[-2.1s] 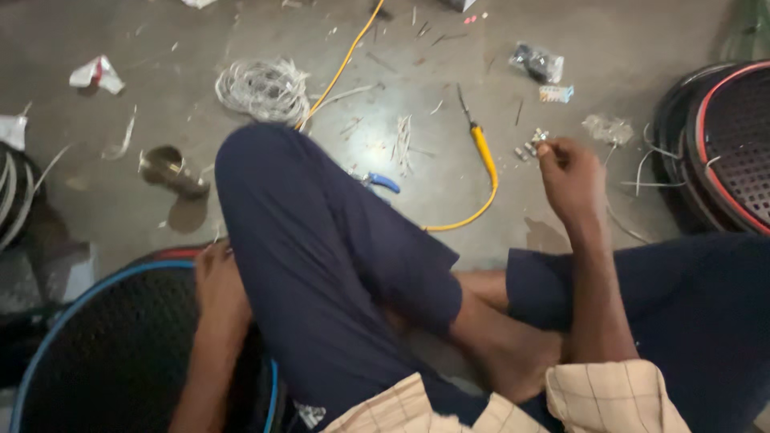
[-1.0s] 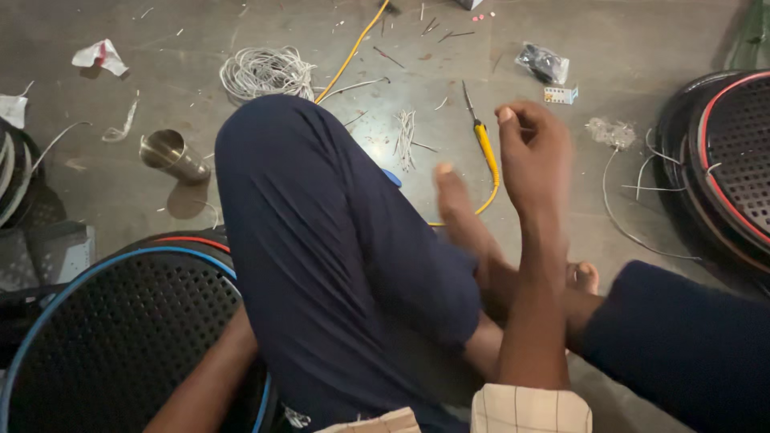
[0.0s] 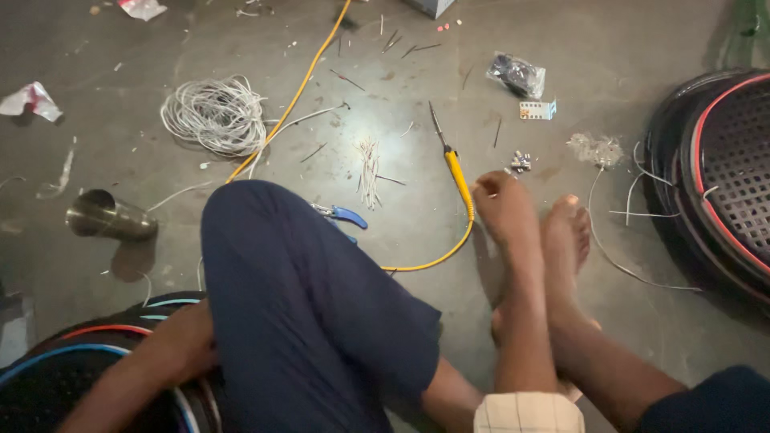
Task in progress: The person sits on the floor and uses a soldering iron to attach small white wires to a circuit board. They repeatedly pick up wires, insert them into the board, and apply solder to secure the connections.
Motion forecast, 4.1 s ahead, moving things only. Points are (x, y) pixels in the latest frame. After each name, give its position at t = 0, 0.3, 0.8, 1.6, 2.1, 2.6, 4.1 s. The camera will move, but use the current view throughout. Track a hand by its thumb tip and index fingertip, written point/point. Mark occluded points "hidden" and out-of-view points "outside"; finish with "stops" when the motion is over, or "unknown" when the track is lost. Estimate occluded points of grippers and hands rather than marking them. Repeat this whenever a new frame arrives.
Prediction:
yellow soldering iron: (454, 164) (454, 162) (545, 152) (592, 145) (533, 123) (553, 131) (636, 143)
left hand: (227, 347)/(246, 317) (201, 248)/(193, 230) (469, 218)/(466, 208) (520, 147)/(550, 116) (536, 129)/(548, 112) (539, 144)/(555, 135) (386, 167)/(369, 159)
right hand: (475, 188)/(480, 179) (462, 186)/(472, 180) (557, 175)/(558, 171) (619, 169)/(625, 163) (584, 171)/(570, 183) (586, 145)/(579, 129) (672, 161)/(650, 150)

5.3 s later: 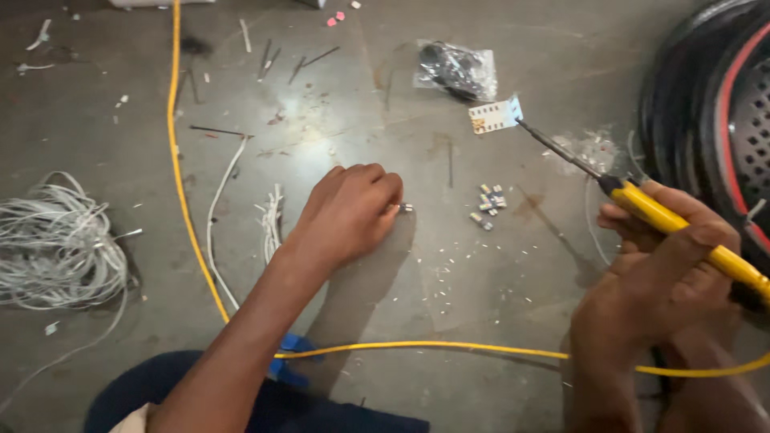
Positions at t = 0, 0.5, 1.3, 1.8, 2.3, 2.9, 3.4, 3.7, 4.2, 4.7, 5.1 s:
yellow soldering iron: (644, 207) (647, 213) (647, 225) (646, 224) (631, 223) (645, 228) (683, 244) (638, 248) (643, 241) (643, 236) (635, 235)
small circuit board with metal connector: (407, 208) (375, 236) (375, 236) (375, 236) (375, 236) (397, 221) (407, 212) stops
short white wire: hidden hidden (262, 153) (343, 172) (366, 196) (388, 219) (361, 194) (338, 191) (376, 252) (381, 251) (383, 252)
left hand: (394, 208)/(391, 201) (265, 221)/(240, 216) (264, 147)/(250, 148) (339, 170)/(337, 163) (343, 184)/(319, 178) (389, 223)/(381, 219) (377, 194)/(372, 188) (350, 183)/(357, 182) (395, 224)/(392, 219) (394, 217)/(388, 213) (394, 216)/(388, 213)
right hand: (700, 228)/(647, 203) (709, 257)/(663, 220) (708, 276)/(657, 236) (730, 275)/(676, 230) (689, 280)/(653, 239) (724, 272)/(677, 231) outside/(689, 241) (745, 238)/(662, 235) (725, 223)/(653, 231) (716, 218)/(645, 226) (702, 216)/(637, 225)

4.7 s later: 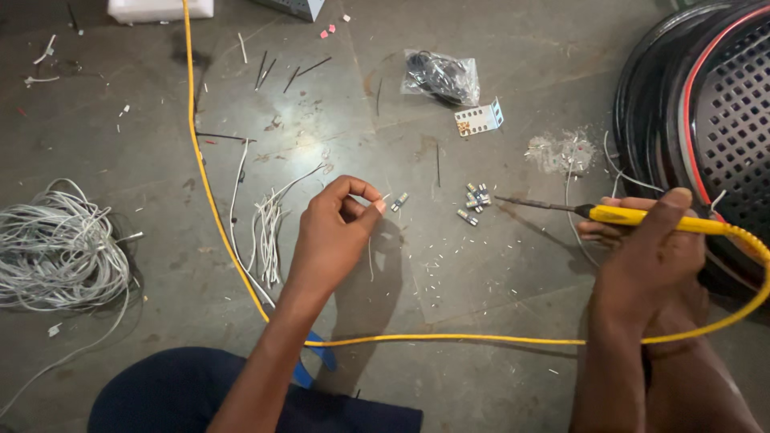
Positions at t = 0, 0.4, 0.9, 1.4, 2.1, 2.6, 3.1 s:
yellow soldering iron: (617, 215) (609, 215) (614, 213) (683, 242) (620, 241) (572, 234) (590, 220)
short white wire: (369, 241) (371, 242) (370, 241) (356, 236) (368, 222) (375, 216) (340, 183)
left hand: (381, 207)/(375, 204) (381, 206)/(375, 203) (380, 205)/(372, 203) (362, 203)/(355, 197) (368, 217)/(369, 217) (374, 212)/(368, 218) (331, 186)/(331, 187)
right hand: (682, 194)/(619, 206) (670, 193)/(612, 205) (679, 192)/(610, 202) outside/(727, 246) (720, 217)/(645, 233) (651, 211)/(593, 228) (636, 222)/(601, 223)

